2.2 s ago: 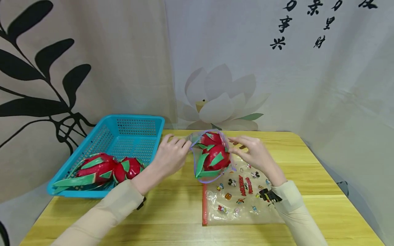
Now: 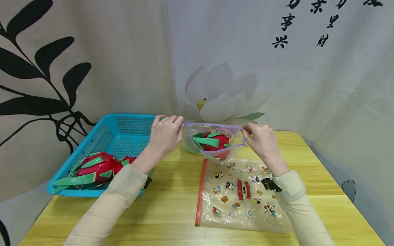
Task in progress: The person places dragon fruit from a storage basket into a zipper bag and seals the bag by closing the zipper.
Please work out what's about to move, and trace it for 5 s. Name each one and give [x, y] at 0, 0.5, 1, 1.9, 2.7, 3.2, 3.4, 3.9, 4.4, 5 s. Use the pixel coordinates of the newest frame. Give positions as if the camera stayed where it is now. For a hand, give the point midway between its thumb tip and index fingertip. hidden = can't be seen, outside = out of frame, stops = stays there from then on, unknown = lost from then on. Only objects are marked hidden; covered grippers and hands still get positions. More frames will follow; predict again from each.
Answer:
purple-zipper printed bag of dragon fruit: [212, 140] [208, 146] [211, 138] [213, 138] [217, 146] [220, 152] [220, 153] [222, 151] [228, 151] [225, 156]
left hand: [177, 124] [176, 125] [178, 124] [175, 115] [178, 135] [183, 146] [182, 145] [186, 145] [193, 151] [190, 156]
right hand: [239, 130] [221, 158] [234, 142] [245, 119] [250, 131] [253, 138] [255, 140] [252, 140] [205, 154] [191, 158]

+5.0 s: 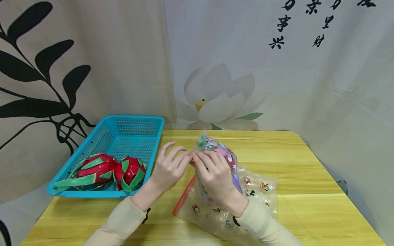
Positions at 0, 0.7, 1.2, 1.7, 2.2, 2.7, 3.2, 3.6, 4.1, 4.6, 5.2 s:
purple-zipper printed bag of dragon fruit: [223, 156] [223, 156] [223, 153] [224, 153] [212, 157] [207, 153] [208, 154] [210, 155] [209, 160] [206, 169] [204, 172]
left hand: [188, 156] [186, 156] [186, 151] [188, 149] [186, 142] [170, 140] [169, 140] [169, 145] [167, 160] [172, 186] [155, 171]
right hand: [189, 157] [192, 159] [198, 155] [194, 154] [202, 153] [227, 149] [245, 147] [247, 148] [241, 159] [239, 173] [220, 162]

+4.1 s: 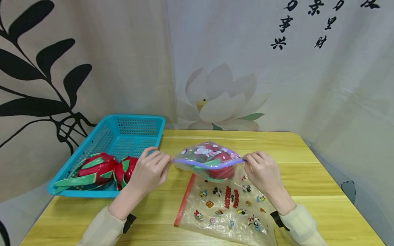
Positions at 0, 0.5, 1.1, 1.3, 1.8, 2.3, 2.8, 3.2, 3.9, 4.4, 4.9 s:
purple-zipper printed bag of dragon fruit: [209, 161] [207, 169] [204, 173] [204, 173] [203, 172] [203, 171] [207, 169] [235, 148] [282, 148] [282, 149] [293, 151]
left hand: [168, 160] [173, 186] [156, 172] [152, 169] stops
right hand: [242, 160] [240, 174] [220, 163] [205, 160] [203, 155] [204, 156] [212, 152] [245, 135] [294, 130] [292, 134] [269, 134]

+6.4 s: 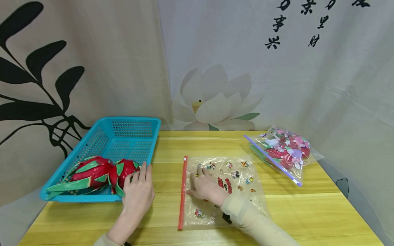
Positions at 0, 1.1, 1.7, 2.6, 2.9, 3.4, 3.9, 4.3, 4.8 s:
red-zipper cartoon bag: [222, 191] [217, 184] [205, 167] [204, 160] [203, 158] [203, 155] [206, 151] [204, 151] [199, 151]
left hand: [146, 170] [146, 170] [150, 173] [182, 165] [181, 163] [187, 167] [193, 176] [189, 171] [185, 167]
right hand: [185, 183] [182, 187] [190, 168] [201, 157] [208, 163] [213, 146] [216, 129] [216, 129] [213, 139]

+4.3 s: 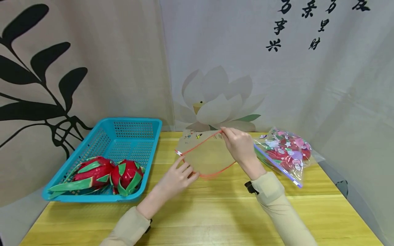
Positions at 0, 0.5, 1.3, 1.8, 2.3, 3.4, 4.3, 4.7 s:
left hand: [191, 172] [186, 167] [189, 175] [186, 174] [184, 173] [132, 166] stops
right hand: [217, 130] [214, 140] [215, 133] stops

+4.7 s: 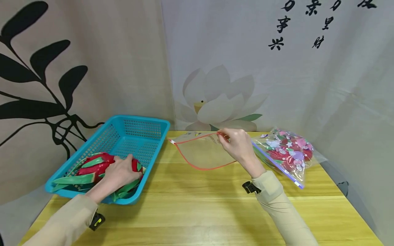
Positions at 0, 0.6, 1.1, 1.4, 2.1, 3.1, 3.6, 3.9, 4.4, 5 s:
red and green dragon fruit: [128, 175] [129, 170] [136, 147] [143, 144] [176, 156] [197, 158] [198, 158] [195, 157] [193, 158] [197, 165]
left hand: [132, 165] [134, 163] [140, 149] [146, 152] [177, 165] [201, 170] [203, 169] [199, 168] [197, 168] [203, 173]

